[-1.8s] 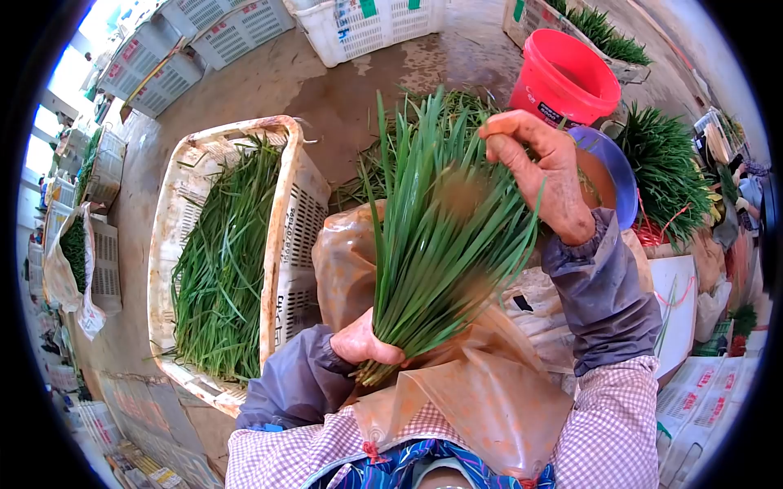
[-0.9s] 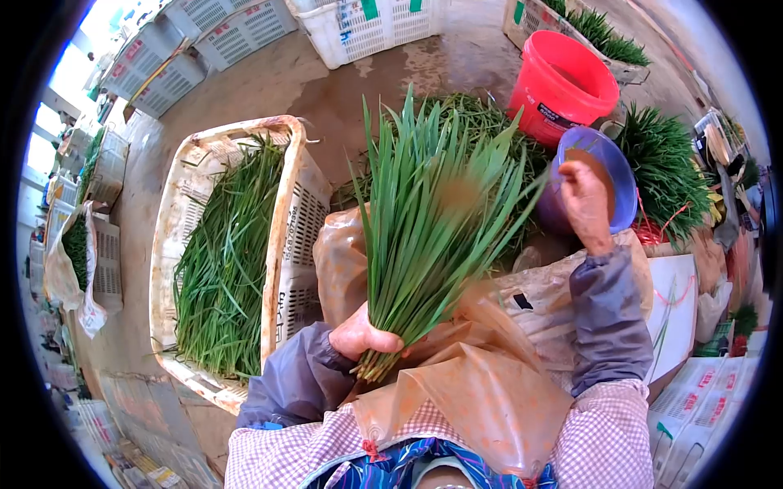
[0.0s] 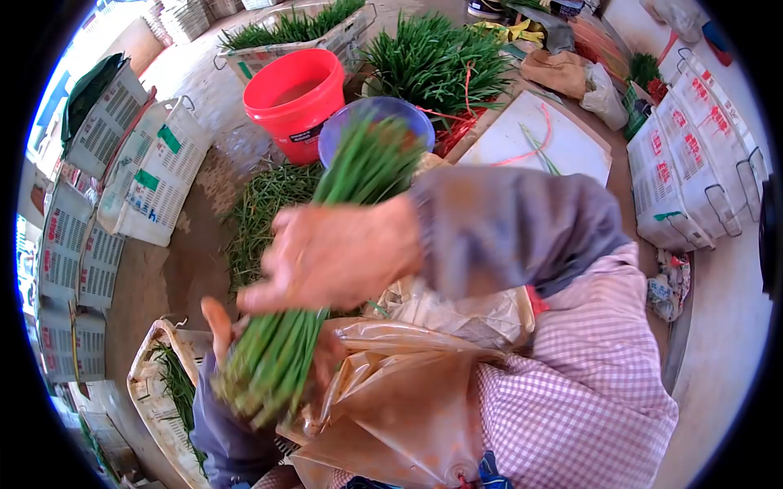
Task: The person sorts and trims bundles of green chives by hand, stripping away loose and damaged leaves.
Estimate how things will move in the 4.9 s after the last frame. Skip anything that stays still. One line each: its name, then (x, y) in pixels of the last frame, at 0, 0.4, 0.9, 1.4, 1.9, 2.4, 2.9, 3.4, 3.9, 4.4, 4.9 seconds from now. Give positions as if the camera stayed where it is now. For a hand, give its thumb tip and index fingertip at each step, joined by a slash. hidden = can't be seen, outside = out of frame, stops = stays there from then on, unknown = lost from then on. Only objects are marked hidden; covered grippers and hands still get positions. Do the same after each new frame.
bunch of green chives: (321, 251) (590, 129) (546, 174) (545, 181) hidden hidden hidden hidden hidden hidden hidden
left hand: (197, 303)/(311, 314) (383, 179)/(396, 173) (404, 183)/(405, 180) (368, 223)/(374, 214) (281, 317)/(289, 304) outside (187, 390)/(176, 387) (207, 369)/(181, 369) (204, 372)/(188, 367) (198, 373)/(189, 368) (187, 377)/(177, 373)
right hand: (310, 291)/(270, 294) (583, 140)/(569, 107) (529, 173)/(543, 136) (542, 139)/(546, 106) (341, 222)/(329, 218) (191, 365)/(184, 367) (167, 367)/(164, 367) (187, 358)/(185, 358) (199, 353)/(196, 353) (200, 351)/(199, 352) (188, 337)/(187, 337)

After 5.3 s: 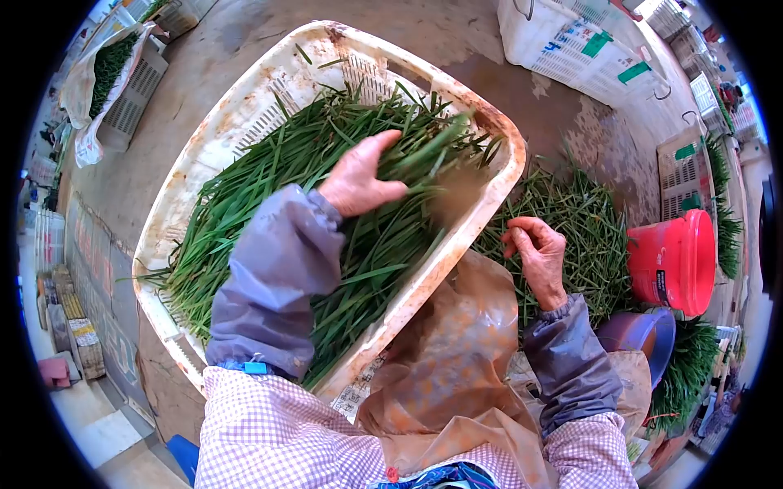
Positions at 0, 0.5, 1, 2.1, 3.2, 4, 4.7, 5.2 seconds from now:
bunch of green chives: (385, 202) (372, 198) (375, 194) (352, 186) (365, 200) (345, 180) (342, 177) (296, 214)
left hand: (403, 190)/(396, 133) (402, 166)/(383, 142) (406, 170)/(391, 147) (376, 153)/(357, 121) (409, 171)/(383, 114) (359, 139)/(366, 106) (367, 145)/(345, 88) (327, 181)/(297, 116)
right hand: (514, 230)/(508, 224) (489, 246)/(484, 241) (489, 247)/(484, 241) (451, 126)/(463, 97) (405, 126)/(413, 129) (450, 142)/(445, 135) (380, 65)/(359, 75) (264, 110)/(271, 110)

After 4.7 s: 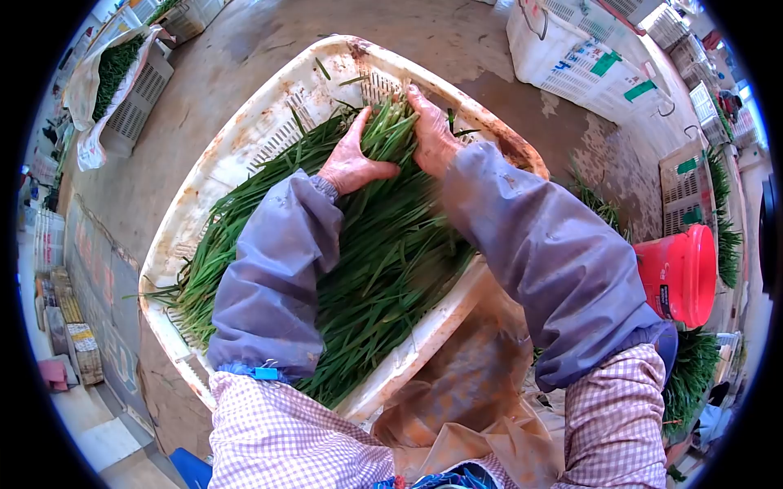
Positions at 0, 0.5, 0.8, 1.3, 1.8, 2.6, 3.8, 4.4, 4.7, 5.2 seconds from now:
bunch of green chives: (367, 202) (330, 245) (331, 228) (327, 219) (276, 276) (556, 459) (509, 377) (622, 407) (590, 437) (510, 451)
left hand: (394, 170)/(370, 109) (361, 210)/(326, 139) (355, 201)/(349, 154) (358, 191)/(341, 138) (314, 126)/(263, 5) (614, 442)/(594, 411) (557, 362)/(540, 350) (584, 467)/(579, 431) outside/(542, 473) outside/(465, 483)
right hand: (408, 88)/(386, 97) (302, 135)/(305, 133) (415, 110)/(409, 100) (337, 146)/(328, 107) unknown

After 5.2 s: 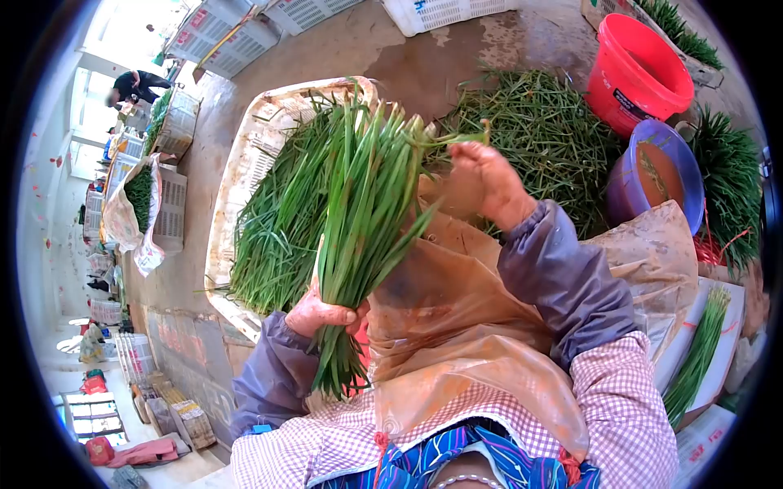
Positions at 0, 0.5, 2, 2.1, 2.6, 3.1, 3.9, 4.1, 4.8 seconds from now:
bunch of green chives: (361, 232) (373, 234) (386, 228) (391, 228) (386, 228) (389, 229) (419, 143) (417, 152) (400, 173)
left hand: (353, 318)/(364, 291) (369, 315)/(373, 294) (366, 314)/(386, 285) (367, 313)/(386, 291) (358, 310)/(386, 293) (356, 309)/(382, 301) (442, 171)/(455, 149) (449, 192)/(460, 171) (431, 198)/(439, 191)
right hand: (462, 142)/(455, 150) (420, 195)/(433, 194) (500, 125)/(492, 133) (503, 113)/(496, 117) (512, 126)/(505, 126) (538, 134)/(535, 135) (566, 115)/(531, 115) (557, 102)/(523, 91) (501, 155)/(493, 136)

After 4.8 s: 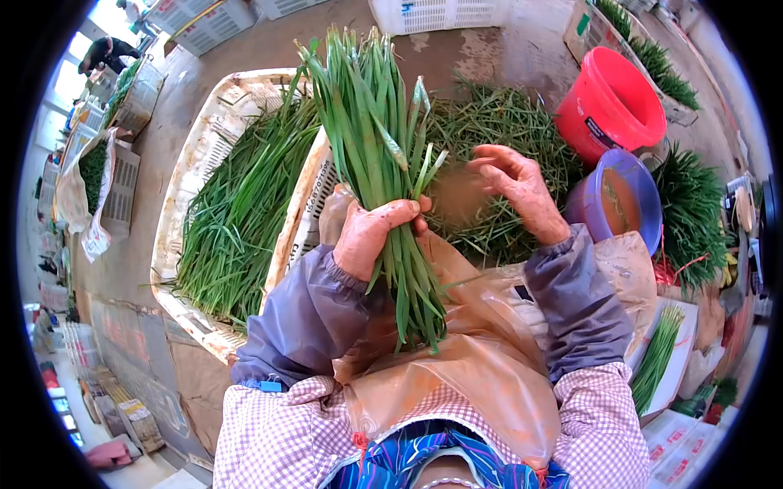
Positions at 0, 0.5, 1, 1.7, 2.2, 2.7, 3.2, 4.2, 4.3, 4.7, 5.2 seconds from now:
bunch of green chives: (382, 177) (365, 180) (361, 194) (349, 242) (342, 240) (353, 243) (369, 236) (383, 240) (387, 243) (396, 253) (368, 236)
single chive stalk: hidden (534, 163) (670, 202) hidden hidden hidden hidden hidden hidden hidden hidden
left hand: (412, 207)/(419, 200) (384, 221)/(399, 187) (341, 268)/(346, 260) (337, 320)/(346, 314) (330, 326)/(342, 311) (335, 325)/(349, 300) (338, 322)/(351, 295) (332, 319)/(355, 287) (335, 315)/(357, 281) (329, 307)/(337, 279) (300, 258)/(320, 219)
right hand: (484, 170)/(476, 150) (573, 130)/(566, 130) (737, 190)/(729, 174) (639, 234)/(636, 222) (392, 187)/(372, 151) (428, 121)/(428, 122) (443, 186)/(448, 163) (483, 95)/(476, 90) (440, 140)/(436, 145) (499, 129)/(491, 139) (431, 211)/(424, 192)

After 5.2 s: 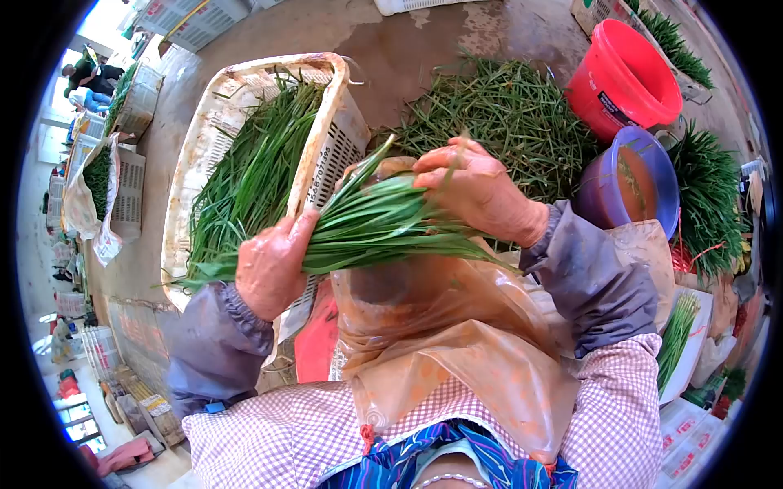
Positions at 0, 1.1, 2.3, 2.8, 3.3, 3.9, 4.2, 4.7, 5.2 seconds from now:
bunch of green chives: (367, 230) (393, 230) (379, 247) (395, 243) (400, 243) (397, 246) (395, 243) (404, 234) (402, 225)
left hand: (298, 256)/(315, 215) (326, 270)/(330, 221) (322, 267)/(349, 232) (329, 268)/(339, 216) (326, 266)/(344, 229) (327, 263)/(346, 230) (326, 269)/(338, 233) (336, 268)/(339, 228) (347, 270)/(339, 227)
right hand: (432, 201)/(424, 181) (542, 121)/(541, 114) (395, 173)/(378, 164) (405, 162)/(400, 160) (545, 93)/(552, 76) (449, 176)/(454, 170) (529, 119)/(525, 122) (484, 144)/(482, 159) (476, 158)/(460, 157)

